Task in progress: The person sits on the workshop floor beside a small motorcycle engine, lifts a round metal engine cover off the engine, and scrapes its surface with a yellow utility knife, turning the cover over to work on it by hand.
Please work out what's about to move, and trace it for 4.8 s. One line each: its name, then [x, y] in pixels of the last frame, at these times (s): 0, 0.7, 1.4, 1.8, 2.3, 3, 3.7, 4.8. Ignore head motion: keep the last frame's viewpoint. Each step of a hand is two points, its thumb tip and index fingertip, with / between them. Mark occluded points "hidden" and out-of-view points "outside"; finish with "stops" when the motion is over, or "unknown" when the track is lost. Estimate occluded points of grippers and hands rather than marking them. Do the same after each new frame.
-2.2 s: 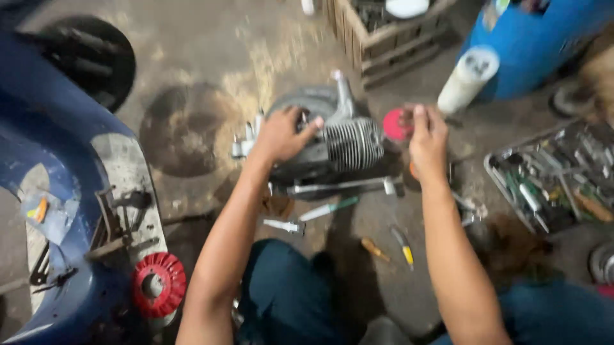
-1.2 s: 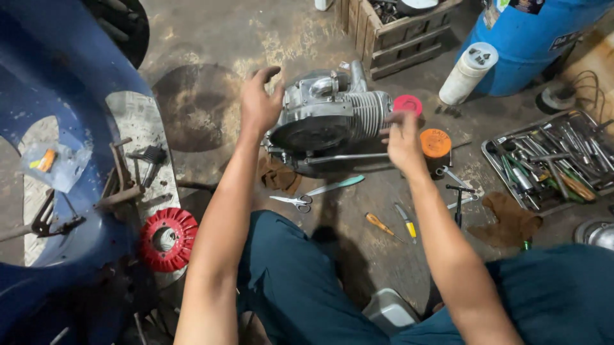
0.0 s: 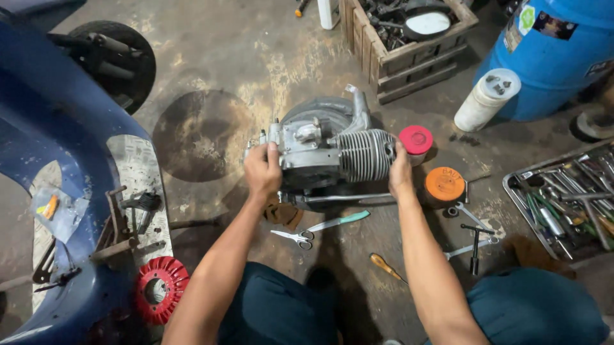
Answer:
gray metal motorcycle engine: [315, 156] [314, 160] [317, 163] [315, 165] [324, 166] [311, 170] [312, 136] [305, 140]
round finned metal engine cover: [383, 154] [383, 162] [384, 166] [379, 168] [383, 175] [384, 176] [369, 164] [344, 181]
left hand: [272, 145]/[277, 156] [264, 136]/[272, 149] [278, 145]/[275, 157] [280, 156]/[281, 160] [306, 158]/[301, 141] [239, 182]/[261, 180] [256, 112]/[258, 114] [288, 125]/[285, 132]
right hand: [396, 140]/[388, 132] [406, 156]/[392, 138] [400, 149]/[395, 148] [396, 156]/[388, 158] [400, 163]/[391, 164] [392, 151]/[386, 159] [389, 144]/[378, 150] [368, 166]/[358, 167]

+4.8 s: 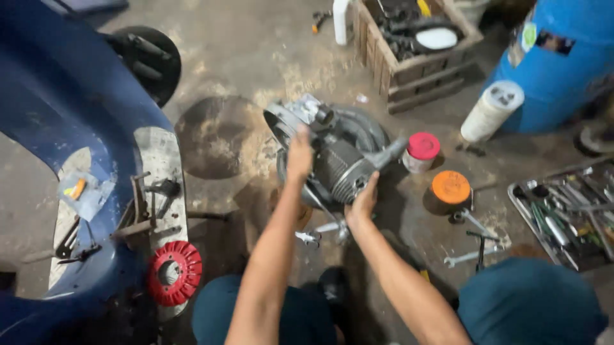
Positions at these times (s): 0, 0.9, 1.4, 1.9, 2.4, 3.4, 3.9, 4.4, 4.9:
gray metal motorcycle engine: [319, 142] [314, 149] [306, 152] [307, 156] [302, 160] [338, 144] [337, 129] [335, 125] [332, 125]
round finned metal engine cover: [354, 183] [335, 200] [332, 211] [334, 213] [330, 217] [344, 208] [327, 187] [332, 182] [331, 180]
left hand: [304, 126]/[300, 134] [295, 136]/[279, 139] [313, 169]/[293, 174] [294, 164]/[286, 162] [271, 162]/[275, 166] [348, 114]/[322, 120] [321, 84]/[314, 96] [303, 155]/[310, 163] [317, 159]/[310, 170]
right hand: [378, 169]/[368, 170] [342, 174]/[345, 182] [340, 188]/[352, 198] [360, 161]/[367, 184] [381, 171]/[402, 159] [376, 179]/[363, 166] [364, 168]/[364, 164] [364, 161]/[368, 159] [344, 157]/[342, 172]

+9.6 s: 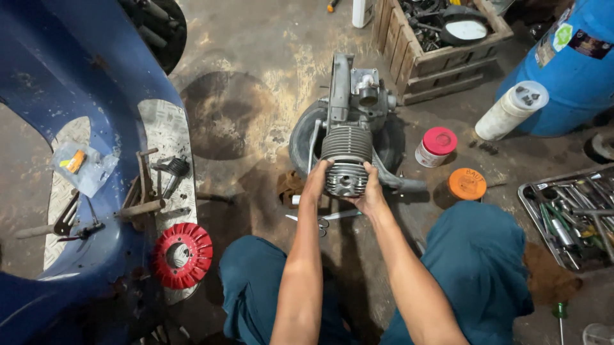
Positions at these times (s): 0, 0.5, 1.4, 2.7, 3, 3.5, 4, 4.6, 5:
gray metal motorcycle engine: [353, 114] [353, 114] [353, 114] [353, 114] [353, 114] [353, 114] [353, 114] [353, 114] [366, 111]
round finned metal engine cover: [346, 178] [346, 181] [350, 181] [356, 178] [356, 176] [356, 178] [359, 180] [357, 182] [357, 187]
left hand: [334, 158]/[328, 156] [333, 161]/[330, 161] [341, 158]/[331, 159] [342, 153]/[332, 156] [342, 147]/[335, 155] [346, 149]/[337, 155] [347, 149]/[336, 155] stops
right hand: [366, 155]/[354, 165] [364, 157]/[354, 167] [371, 158]/[357, 167] [349, 173]/[367, 172] [352, 175]/[368, 173] [352, 178]/[368, 175] [355, 178]/[369, 176] [353, 180]/[368, 176] [357, 188]/[368, 181]

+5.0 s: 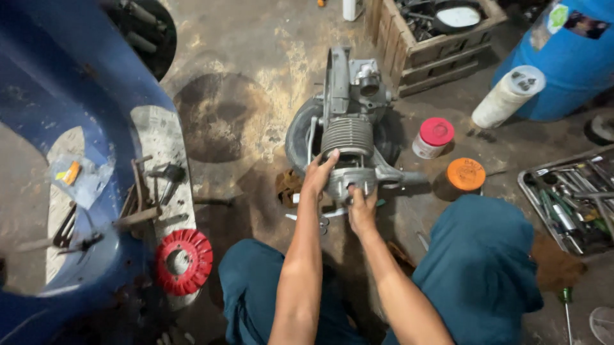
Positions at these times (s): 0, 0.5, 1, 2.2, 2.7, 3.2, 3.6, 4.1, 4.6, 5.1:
round finned metal engine cover: [352, 184] [353, 204] [387, 197] [401, 238] [399, 239] [396, 234] [384, 222] [385, 211] [369, 211] [378, 210]
left hand: [343, 149]/[327, 153] [341, 150]/[331, 152] [307, 146]/[321, 153] [378, 232]/[379, 188] [364, 209]/[377, 190] [383, 233]/[375, 188] [370, 224]/[361, 182] [358, 225]/[368, 194] [323, 214]/[355, 201] [367, 227]/[351, 196]
right hand: [352, 185]/[362, 178] [354, 208]/[364, 198] [406, 198]/[397, 186] [429, 211]/[415, 199] [428, 221]/[413, 204] [413, 210]/[392, 183] [413, 221]/[387, 183] [391, 224]/[399, 179] [389, 227]/[401, 182] [392, 219]/[410, 183]

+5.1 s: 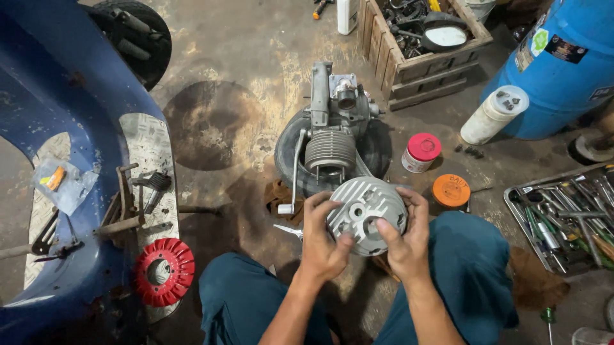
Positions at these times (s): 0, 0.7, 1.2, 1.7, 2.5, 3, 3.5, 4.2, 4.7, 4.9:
round finned metal engine cover: [366, 216] [367, 217] [367, 217] [369, 223] [373, 220] [372, 221] [372, 224] [344, 230] [348, 235] [350, 238]
left hand: [354, 233]/[340, 202] [349, 236]/[332, 213] [315, 198]/[325, 191] [344, 227]/[336, 197] [339, 203]/[348, 191] [335, 207]/[348, 192] [330, 208]/[346, 196] [295, 225]/[316, 212] [300, 224]/[324, 187] [297, 221]/[327, 189]
right hand: [381, 225]/[399, 190] [372, 223]/[398, 191] [371, 223]/[398, 191] [358, 234]/[386, 198] [359, 227]/[389, 194] [364, 230]/[392, 196] [364, 238]/[392, 199] [374, 262]/[371, 223] [354, 250]/[376, 254] [355, 243]/[378, 250]

